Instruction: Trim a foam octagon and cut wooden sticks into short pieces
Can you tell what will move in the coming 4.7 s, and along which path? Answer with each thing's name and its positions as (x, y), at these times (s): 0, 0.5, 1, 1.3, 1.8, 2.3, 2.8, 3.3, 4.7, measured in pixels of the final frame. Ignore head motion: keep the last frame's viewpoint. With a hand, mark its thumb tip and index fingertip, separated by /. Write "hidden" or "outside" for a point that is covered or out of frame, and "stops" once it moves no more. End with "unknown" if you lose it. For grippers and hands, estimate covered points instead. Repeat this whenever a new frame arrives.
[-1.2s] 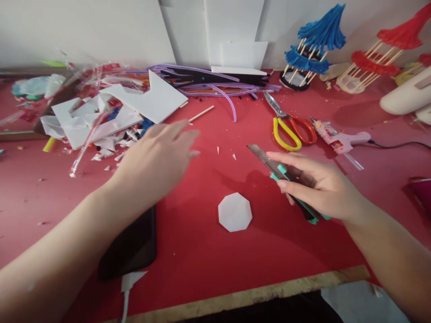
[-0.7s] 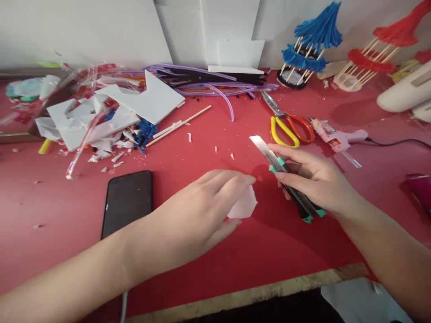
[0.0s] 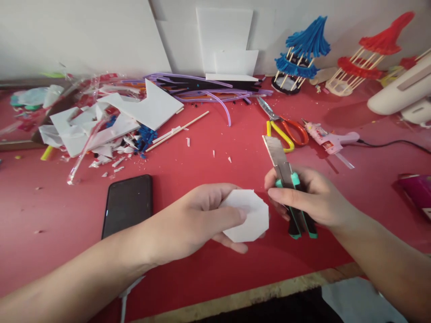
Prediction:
white foam octagon: (245, 215) (230, 199) (230, 211) (230, 211) (235, 200) (239, 201) stops
black and green utility knife: (290, 188) (286, 198) (276, 224) (283, 201) (279, 198) (272, 211) (271, 211) (271, 211) (280, 213)
left hand: (247, 213)/(261, 215) (229, 205)/(227, 192) (222, 198)/(244, 199) (223, 187)/(225, 168) (227, 211)/(232, 199) (234, 210)/(239, 203) (231, 211)/(241, 201) (232, 211)/(241, 202) (235, 211)/(241, 202)
right hand: (267, 190)/(267, 187) (267, 192)/(263, 186) (253, 212)/(247, 206) (259, 184)/(256, 179) (270, 199)/(254, 182) (268, 207)/(246, 191) (267, 208)/(246, 192) (268, 209)/(246, 193) (277, 211)/(254, 191)

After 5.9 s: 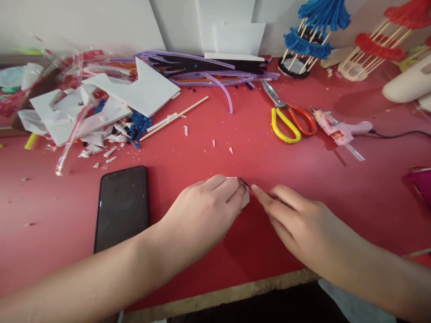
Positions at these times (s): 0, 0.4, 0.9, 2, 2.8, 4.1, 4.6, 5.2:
white foam octagon: (242, 195) (242, 195) (242, 195) (239, 213) (240, 212) (235, 200) (232, 198) (231, 199)
black and green utility knife: (275, 214) (276, 216) (285, 219) (299, 171) (301, 165) (284, 208) (279, 215) (283, 227)
left hand: (238, 204)/(240, 199) (240, 203)/(242, 199) (245, 203)/(244, 197) (251, 177)/(244, 153) (240, 228)/(243, 188) (234, 224)/(246, 204) (231, 218)/(248, 196) (234, 217)/(248, 199)
right hand: (278, 209)/(253, 189) (279, 210)/(254, 190) (291, 223)/(260, 201) (279, 148)/(269, 150) (283, 142)/(274, 146) (278, 207)/(262, 189) (271, 212)/(250, 194) (279, 223)/(255, 205)

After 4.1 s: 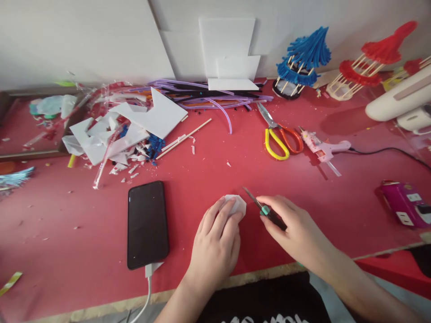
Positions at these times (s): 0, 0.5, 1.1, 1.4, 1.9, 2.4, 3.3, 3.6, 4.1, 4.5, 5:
white foam octagon: (234, 207) (232, 206) (232, 206) (232, 208) (234, 212) (237, 213) (235, 213) (235, 211) (249, 213) (243, 179) (245, 193)
black and green utility knife: (273, 216) (269, 221) (272, 230) (283, 235) (280, 233) (281, 229) (276, 230) (276, 232) (286, 226) (283, 199) (283, 197)
left hand: (233, 227)/(243, 212) (231, 223)/(245, 206) (233, 222)/(245, 208) (231, 223)/(245, 207) (235, 226)/(227, 198) (237, 226)/(234, 205) (245, 229)/(221, 197) (236, 223)/(224, 199) (250, 228)/(237, 196) (235, 186)/(225, 170) (245, 205)/(233, 176)
right hand: (268, 215)/(256, 200) (263, 219)/(246, 204) (270, 227)/(251, 212) (278, 233)/(259, 219) (273, 230)/(258, 215) (271, 224)/(259, 209) (268, 225)/(257, 210) (272, 230)/(257, 215) (263, 207)/(261, 195) (265, 178)/(265, 172) (263, 183)/(266, 172)

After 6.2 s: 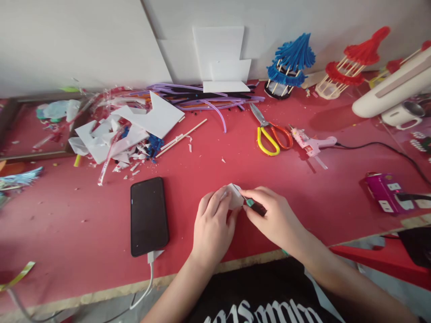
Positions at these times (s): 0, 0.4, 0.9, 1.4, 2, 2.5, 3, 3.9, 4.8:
black and green utility knife: (258, 208) (256, 208) (256, 209) (256, 212) (262, 221) (266, 229) (270, 235) (277, 242) (280, 221)
left hand: (232, 208)/(231, 193) (234, 207)/(232, 193) (235, 208)/(232, 193) (232, 210)/(232, 193) (233, 208)/(233, 194) (235, 207)/(233, 195) (235, 210)/(234, 195) (233, 211)/(232, 192) (233, 209)/(210, 184)
right hand: (251, 206)/(240, 192) (252, 205)/(239, 192) (252, 206)/(239, 192) (252, 207)/(239, 194) (257, 217)/(245, 202) (261, 224)/(249, 207) (264, 229)/(251, 211) (271, 235)/(258, 217) (268, 200)/(264, 187)

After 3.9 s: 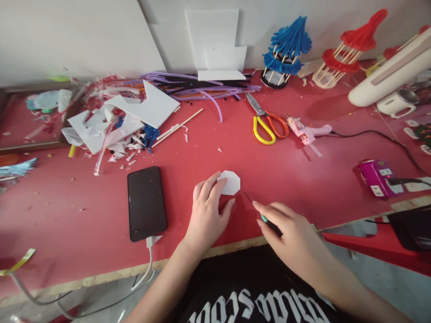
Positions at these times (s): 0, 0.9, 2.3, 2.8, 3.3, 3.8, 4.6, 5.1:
black and green utility knife: (271, 225) (274, 206) (264, 197) (265, 201) (267, 201) (267, 204) (264, 201) (260, 201)
left hand: (228, 198)/(227, 180) (229, 196)/(205, 171) (232, 194)/(220, 174) (232, 197)/(226, 176) (232, 197)/(229, 182) (240, 201)/(213, 180) (232, 199)/(226, 181) (233, 198)/(240, 184)
right hand: (265, 219)/(252, 203) (263, 186)/(259, 175) (251, 190)/(245, 175) (253, 193)/(247, 179) (255, 193)/(250, 178) (257, 194)/(253, 179) (258, 197)/(247, 180) (256, 196)/(242, 183)

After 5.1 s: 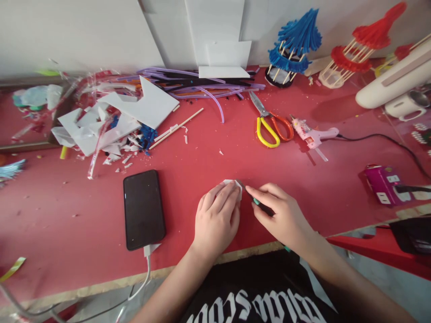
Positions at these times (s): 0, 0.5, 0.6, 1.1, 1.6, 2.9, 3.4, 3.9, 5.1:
white foam octagon: (232, 190) (232, 190) (232, 190) (232, 190) (232, 191) (231, 189) (231, 190) (232, 191) (231, 200)
black and green utility knife: (264, 208) (263, 208) (263, 208) (262, 209) (261, 211) (256, 207) (259, 212) (265, 223) (273, 207)
left hand: (235, 204)/(242, 189) (235, 202)/(242, 189) (235, 201)/(242, 189) (236, 200)/(240, 187) (237, 200)/(241, 188) (236, 198)/(239, 188) (236, 199)/(240, 188) (237, 200)/(241, 189) (240, 212)/(221, 181)
right hand: (260, 203)/(245, 189) (258, 204)/(243, 189) (258, 203)/(243, 189) (258, 204)/(243, 189) (258, 205)/(243, 190) (255, 201)/(240, 188) (257, 204)/(242, 190) (263, 215)/(248, 199) (268, 203)/(256, 185)

